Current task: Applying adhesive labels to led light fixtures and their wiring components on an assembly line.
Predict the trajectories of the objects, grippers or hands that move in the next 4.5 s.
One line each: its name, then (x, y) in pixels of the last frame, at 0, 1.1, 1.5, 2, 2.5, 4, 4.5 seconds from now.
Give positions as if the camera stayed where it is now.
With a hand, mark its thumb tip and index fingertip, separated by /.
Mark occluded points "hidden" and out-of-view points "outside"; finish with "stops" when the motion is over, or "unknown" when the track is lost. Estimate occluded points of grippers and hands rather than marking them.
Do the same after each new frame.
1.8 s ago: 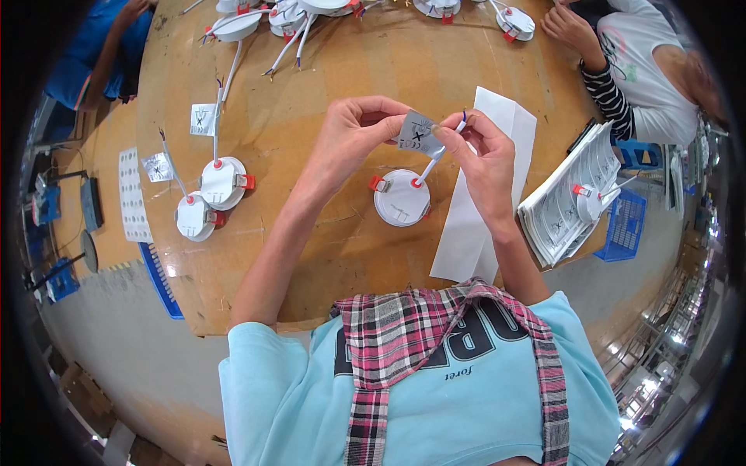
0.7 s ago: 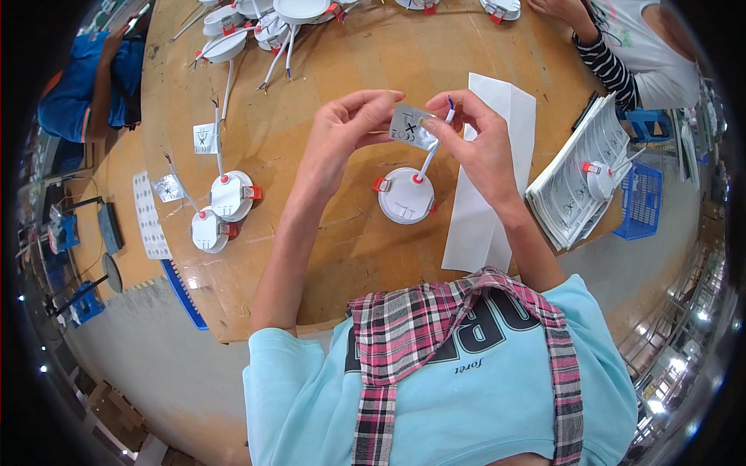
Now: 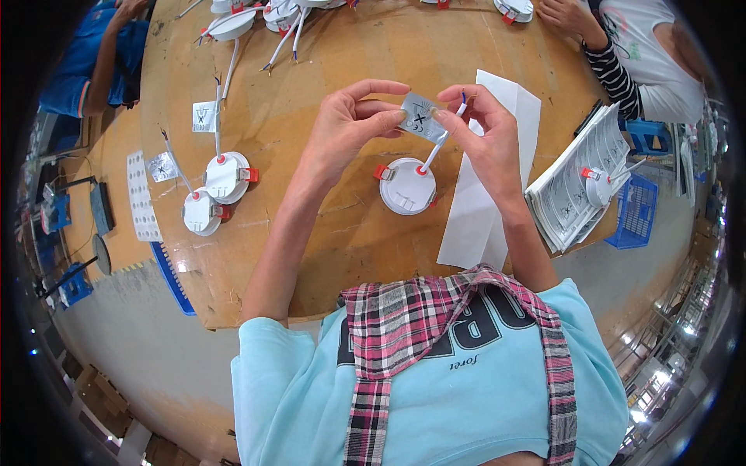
round white LED downlight with cable: (407, 186) (412, 185) (415, 183) (417, 187) (412, 191) (257, 134) (239, 113)
silver adhesive label: (422, 118) (424, 115) (429, 113) (421, 119) (418, 125) (231, 74) (197, 72)
blank white backing sheet: (483, 181) (483, 181) (483, 181) (483, 181) (483, 181) (483, 181) (490, 160)
left hand: (404, 112)/(404, 92) (411, 108)/(411, 109) (392, 94)/(396, 92) (411, 115)/(417, 118) (410, 110)/(414, 116) (339, 173)/(308, 137) (451, 193)/(431, 143)
right hand: (439, 115)/(442, 104) (441, 116)/(436, 117) (439, 119)/(437, 124) (444, 114)/(439, 129) (442, 117)/(436, 132) (460, 155)/(457, 149) (467, 191)/(470, 157)

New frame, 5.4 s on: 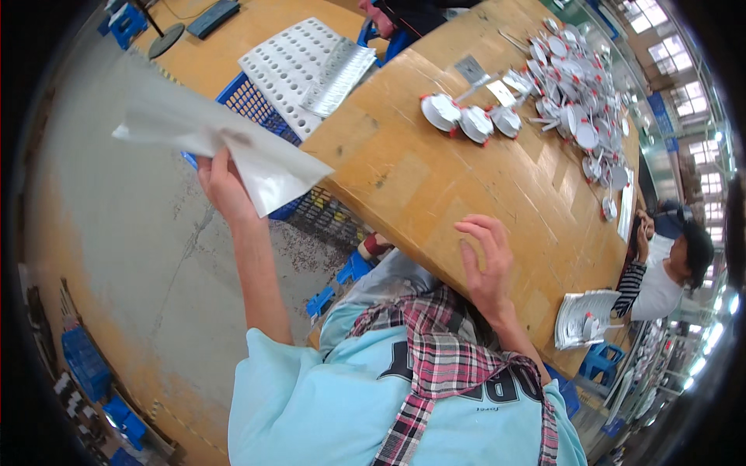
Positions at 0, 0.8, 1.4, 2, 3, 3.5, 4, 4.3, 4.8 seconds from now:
blank white backing sheet: (227, 140) (375, 84) (409, 142) hidden hidden hidden hidden hidden hidden
round white LED downlight with cable: hidden hidden hidden hidden (575, 128) (570, 180) (574, 200) (577, 216) (577, 216)
round white LED downlight with cable: hidden hidden hidden hidden (555, 113) (534, 117) (546, 135) stops
round white LED downlight with cable: hidden hidden hidden hidden hidden (556, 154) (564, 179) stops
left hand: (230, 143)/(222, 125) (374, 103)/(374, 101) (395, 164)/(395, 157) (362, 97)/(374, 71) (568, 112)/(552, 83) (570, 186)/(564, 151) (591, 251)/(605, 228) (577, 298)/(589, 282) (586, 277)/(589, 271)
right hand: (464, 244)/(462, 225) (379, 251)/(393, 225) (392, 254)/(390, 242) (376, 237)/(384, 202) (525, 240)/(531, 231) (515, 241)/(517, 234) (593, 325)/(599, 322) (580, 321)/(596, 331) (580, 325)/(596, 334)

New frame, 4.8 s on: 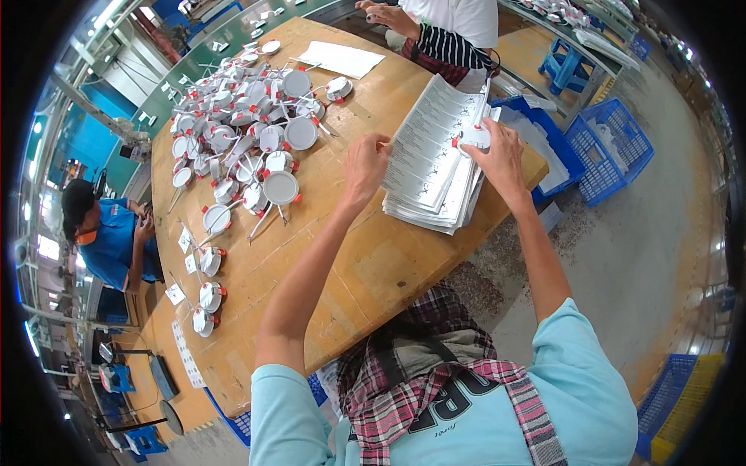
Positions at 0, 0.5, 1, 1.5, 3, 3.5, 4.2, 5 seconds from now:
sheet of silver labels: (431, 146) (371, 124) (271, 258) (312, 303) (310, 292) (311, 294) (307, 297) (308, 290)
left hand: (388, 148)/(384, 139) (306, 124)/(305, 118) (231, 289)/(236, 275) (283, 358)/(284, 340) (261, 328)/(259, 330) (266, 328)/(261, 329) (263, 329)/(251, 325) (266, 320)/(261, 298)
right hand: (464, 150)/(486, 119) (463, 135)/(487, 96) (343, 219)/(333, 217) (390, 270)/(371, 268) (369, 246)/(376, 228) (372, 242)/(376, 236) stops

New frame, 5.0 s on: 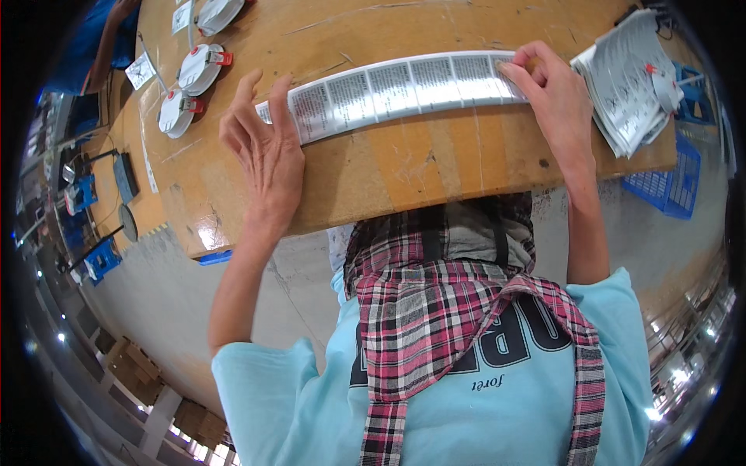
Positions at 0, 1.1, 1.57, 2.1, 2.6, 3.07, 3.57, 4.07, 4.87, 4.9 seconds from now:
sheet of silver labels: (394, 91) (396, 83) (387, 83) (395, 85) (398, 79) (383, 78) (381, 79) (388, 68) (343, 98) (331, 102)
left hand: (284, 118)/(293, 79) (313, 131)/(386, 117) (345, 144)/(401, 110) (348, 148)/(410, 108) (338, 141)/(404, 104) (358, 130)/(396, 94) (257, 165)/(283, 128) (353, 112)/(361, 89) (300, 93)/(296, 86) (280, 98)/(277, 91)
right hand: (508, 70)/(521, 71) (507, 66)/(522, 67) (504, 62)/(516, 60) (459, 127)/(430, 105) (570, 132)/(549, 100) (439, 120)/(417, 93) (446, 112)/(423, 87) (434, 86)/(426, 73) (482, 55)/(473, 43) (503, 52)/(496, 41)

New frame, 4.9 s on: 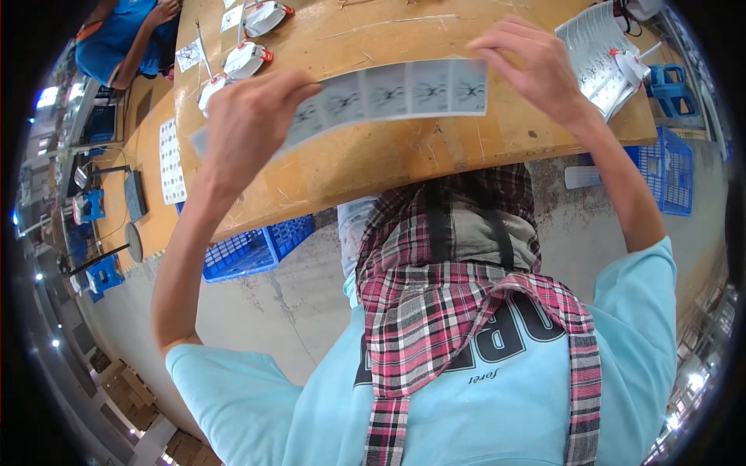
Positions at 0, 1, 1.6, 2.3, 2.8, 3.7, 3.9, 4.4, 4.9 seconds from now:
sheet of silver labels: (350, 98) (439, 94) (405, 152) (421, 155) (413, 107) (466, 94) (462, 90) (476, 84) (476, 84)
round white LED downlight with cable: hidden hidden hidden outside outside outside outside (365, 62) (331, 78)
left hand: (307, 93)/(304, 88) (222, 144)/(225, 148) (345, 130)/(342, 127) (372, 113)/(413, 89) (379, 67)/(348, 43) outside outside (347, 74)/(341, 41) (351, 122)/(328, 61)
right hand: (488, 55)/(481, 47) (503, 75)/(502, 81) (484, 93)/(479, 91) (416, 92)/(400, 101) (441, 64)/(438, 56) (484, 56)/(494, 14) (482, 55)/(492, 12) outside/(391, 1) (343, 4)/(343, 26)

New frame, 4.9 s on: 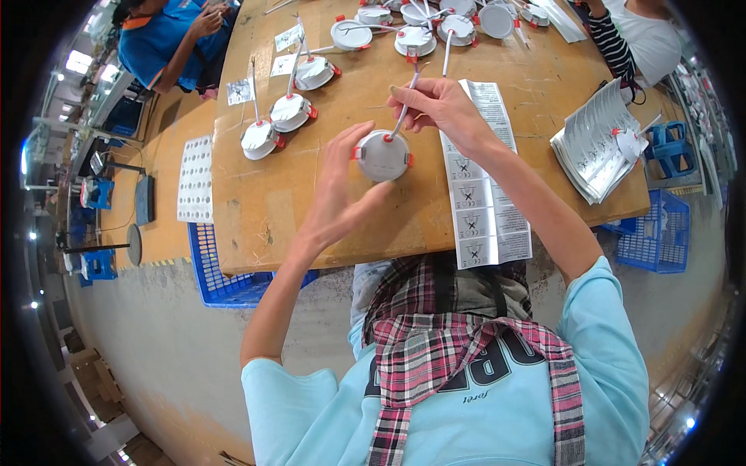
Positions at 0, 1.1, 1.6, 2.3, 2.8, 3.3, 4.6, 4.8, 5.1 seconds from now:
sheet of silver labels: (486, 177) (483, 176) (467, 176) (475, 182) (479, 188) (468, 191) (482, 212) stops
silver adhesive label: hidden hidden (452, 92) (452, 92) (455, 99) (459, 100) (554, 40) (453, 84) (444, 104)
left hand: (386, 189)/(377, 137) (399, 156)/(374, 108) (441, 109)/(391, 85) (428, 119)/(424, 114) (432, 124)/(433, 116) (429, 121)/(429, 113) (448, 128)/(423, 102) (439, 99)/(444, 101) (434, 111)/(443, 112)
right hand: (395, 91)/(390, 107) (471, 91)/(465, 84) (459, 119)/(455, 101) (456, 124)/(451, 106) (447, 115)/(445, 109) (450, 119)/(448, 112) (556, 45)/(552, 39) (459, 106)/(463, 100) (438, 152)/(441, 137)

